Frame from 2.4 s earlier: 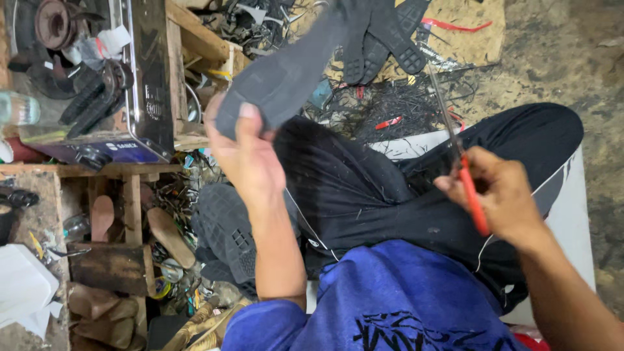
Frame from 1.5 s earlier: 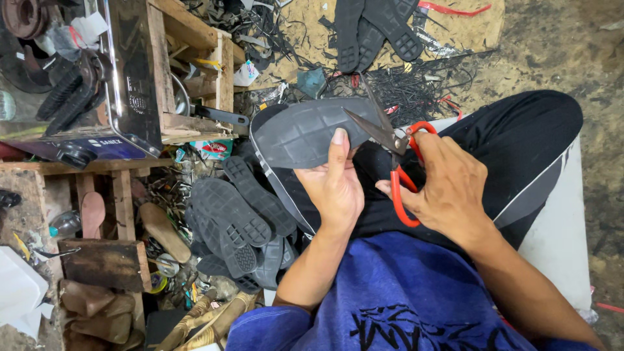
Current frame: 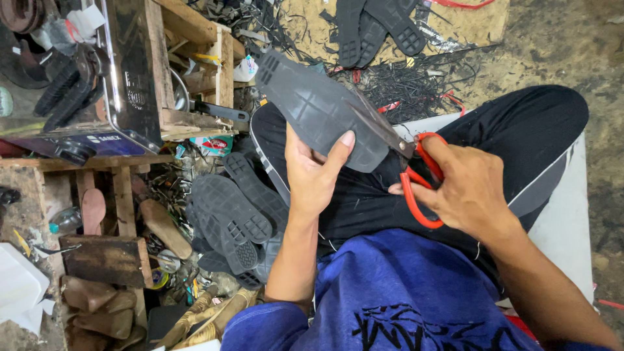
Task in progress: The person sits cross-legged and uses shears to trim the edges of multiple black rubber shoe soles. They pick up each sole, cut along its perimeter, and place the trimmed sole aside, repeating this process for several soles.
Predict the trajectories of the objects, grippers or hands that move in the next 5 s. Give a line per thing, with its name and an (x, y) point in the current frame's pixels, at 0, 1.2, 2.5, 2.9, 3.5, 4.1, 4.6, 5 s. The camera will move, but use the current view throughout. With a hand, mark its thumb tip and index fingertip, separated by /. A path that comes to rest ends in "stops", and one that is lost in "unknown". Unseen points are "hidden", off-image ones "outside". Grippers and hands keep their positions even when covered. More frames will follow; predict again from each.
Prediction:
red-handled shears: (406, 153) (405, 155) (412, 161) (406, 147) (417, 159) (417, 168) (432, 174) (424, 158)
black rubber shoe sole: (320, 112) (321, 110) (356, 136) (367, 157) (336, 168) (324, 189) (325, 188) (274, 78)
left hand: (349, 137)/(320, 101) (348, 142)/(324, 102) (341, 125)/(331, 106) (359, 136)/(353, 114) (345, 156)/(349, 118) (343, 182)/(351, 167) (342, 174)/(341, 169) (326, 137)/(291, 98)
right hand: (393, 190)/(424, 154) (399, 188)/(424, 159) (402, 190)/(425, 163) (393, 184)/(425, 147) (422, 195)/(450, 161) (435, 197)/(446, 161) (447, 199)/(458, 164) (413, 184)/(436, 177)

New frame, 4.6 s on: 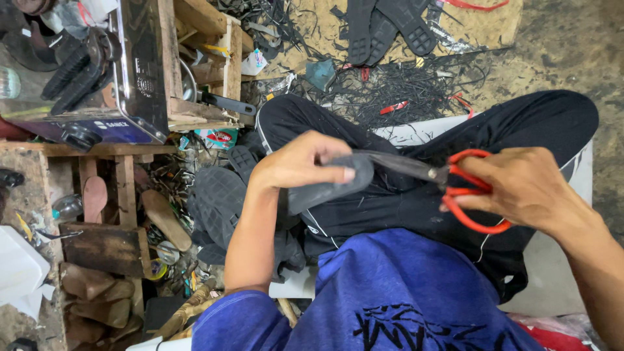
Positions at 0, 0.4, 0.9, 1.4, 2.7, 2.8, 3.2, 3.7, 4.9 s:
red-handled shears: (439, 175) (431, 159) (411, 150) (417, 166) (594, 115) (589, 116) (532, 124) (513, 112) (443, 153)
black rubber shoe sole: (330, 185) (284, 72) (304, 110) (320, 108) (237, 185) stops
black rubber shoe sole: (360, 24) (360, 24) (360, 24) (360, 24) (360, 24) (360, 24) (363, 13) (365, 3) (363, 96)
left hand: (349, 171)/(347, 166) (336, 132)/(302, 92) (356, 144)/(320, 111) (345, 147)/(323, 102) (335, 190)/(300, 154) (343, 180)/(317, 140) outside (370, 26)/(347, 11) (381, 128)/(360, 93)
right hand: (453, 201)/(465, 166) (419, 185)/(443, 178) (396, 189)/(429, 150) (410, 201)/(429, 175) (545, 133)/(559, 127) (546, 134)/(559, 126) (510, 139)/(533, 133) (501, 127)/(520, 119) (431, 189)/(469, 156)

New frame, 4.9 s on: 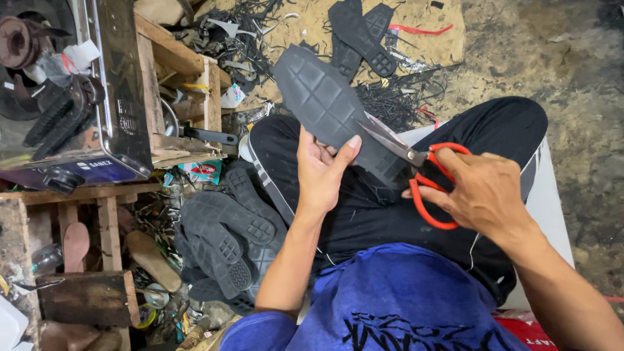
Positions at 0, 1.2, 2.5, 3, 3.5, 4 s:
red-handled shears: (416, 159) (403, 165) (397, 162) (400, 166) (407, 176) (408, 163)
black rubber shoe sole: (336, 115) (335, 145) (354, 167) (350, 172) (342, 175) (342, 190)
left hand: (357, 142)/(334, 112) (341, 139)/(328, 123) (357, 160)/(350, 136) (356, 163)/(352, 133) (350, 170)/(356, 125) (351, 184)/(358, 144)
right hand: (411, 194)/(440, 159) (399, 199)/(423, 165) (386, 200)/(408, 163) (393, 200)/(413, 173) (402, 209)/(416, 194) (406, 208)/(426, 157)

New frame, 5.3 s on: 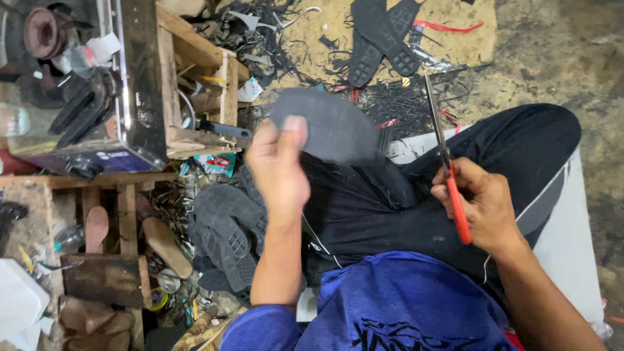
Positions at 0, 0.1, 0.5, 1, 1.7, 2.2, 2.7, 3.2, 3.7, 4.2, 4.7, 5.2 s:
red-handled shears: (447, 164) (451, 169) (407, 178) (405, 168) (405, 173) (404, 176) (401, 185) (403, 183) (401, 186) (406, 185) (409, 189) (406, 197)
black rubber shoe sole: (327, 127) (307, 74) (328, 147) (326, 154) (310, 140) (312, 142) (316, 142) (322, 135) (320, 140) (324, 136) (319, 139) (333, 154)
left hand: (311, 121)/(304, 121) (281, 127)/(266, 104) (345, 149)/(314, 120) (349, 155)/(316, 126) (345, 152)/(320, 136) (343, 153)/(323, 136) (340, 150)/(320, 131) (354, 161)/(330, 131) (340, 154)/(328, 134) (354, 163)/(329, 127) (335, 157)/(317, 130) (349, 163)/(337, 139)
right hand: (429, 189)/(439, 185) (433, 190)/(442, 189) (401, 215)/(419, 184) (387, 208)/(418, 168) (392, 213)/(422, 172) (389, 217)/(417, 178) (389, 222)/(414, 187) (390, 220)/(414, 184) (390, 218)/(412, 190) (397, 213)/(419, 197) (403, 220)/(423, 209) (402, 233)/(420, 212)

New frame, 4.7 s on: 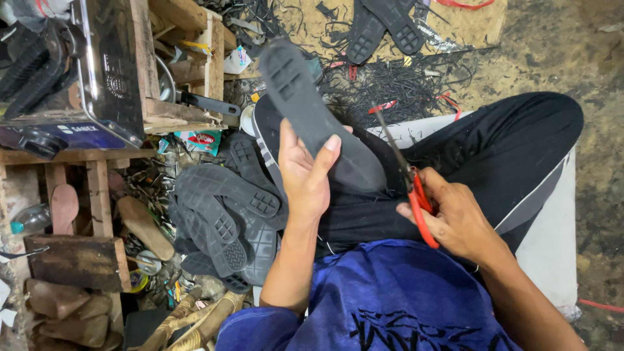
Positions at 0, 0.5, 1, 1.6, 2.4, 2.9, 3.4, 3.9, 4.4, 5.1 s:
black rubber shoe sole: (318, 119) (333, 136) (323, 130) (329, 129) (341, 144) (361, 149) (362, 151) (364, 158) (359, 156) (359, 155)
left hand: (336, 139)/(316, 108) (350, 146)/(338, 119) (336, 137)/(320, 109) (348, 140)/(328, 111) (331, 133)/(310, 112) (350, 138)/(339, 117) (359, 145)/(350, 126) (361, 147)/(353, 127) (356, 145)/(348, 125) (371, 156)/(354, 122)
right hand: (400, 208)/(421, 197) (399, 221)/(418, 200) (401, 215)/(418, 184) (398, 215)/(418, 178) (392, 212)/(418, 177) (396, 210)/(424, 172) (395, 207)/(424, 178) (395, 206)/(420, 178) (399, 214)/(423, 183) (401, 209)/(421, 185)

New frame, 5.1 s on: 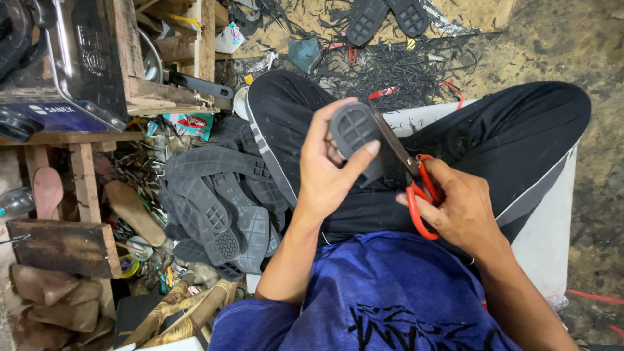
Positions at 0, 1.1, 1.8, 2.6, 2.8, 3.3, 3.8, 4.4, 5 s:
red-handled shears: (412, 167) (411, 178) (426, 165) (416, 155) (419, 159) (428, 175) (419, 171) (449, 135) (414, 163)
black rubber shoe sole: (359, 142) (357, 143) (372, 144) (367, 154) (363, 170) (338, 176) (344, 179) (346, 164) (323, 141)
left hand: (371, 144)/(354, 107) (358, 136)/(341, 113) (358, 129)/(350, 117) (368, 148)/(367, 114) (367, 154)/(370, 124) (349, 168)/(364, 141) (358, 174)/(367, 152) (393, 204)/(386, 167) (353, 140)/(332, 105)
right hand: (399, 199)/(421, 175) (394, 208)/(426, 185) (410, 197)/(438, 171) (394, 189)/(430, 154) (396, 194)/(434, 164) (418, 203)/(444, 176) (410, 205)/(434, 169) (410, 164)/(421, 157) (394, 196)/(416, 171)

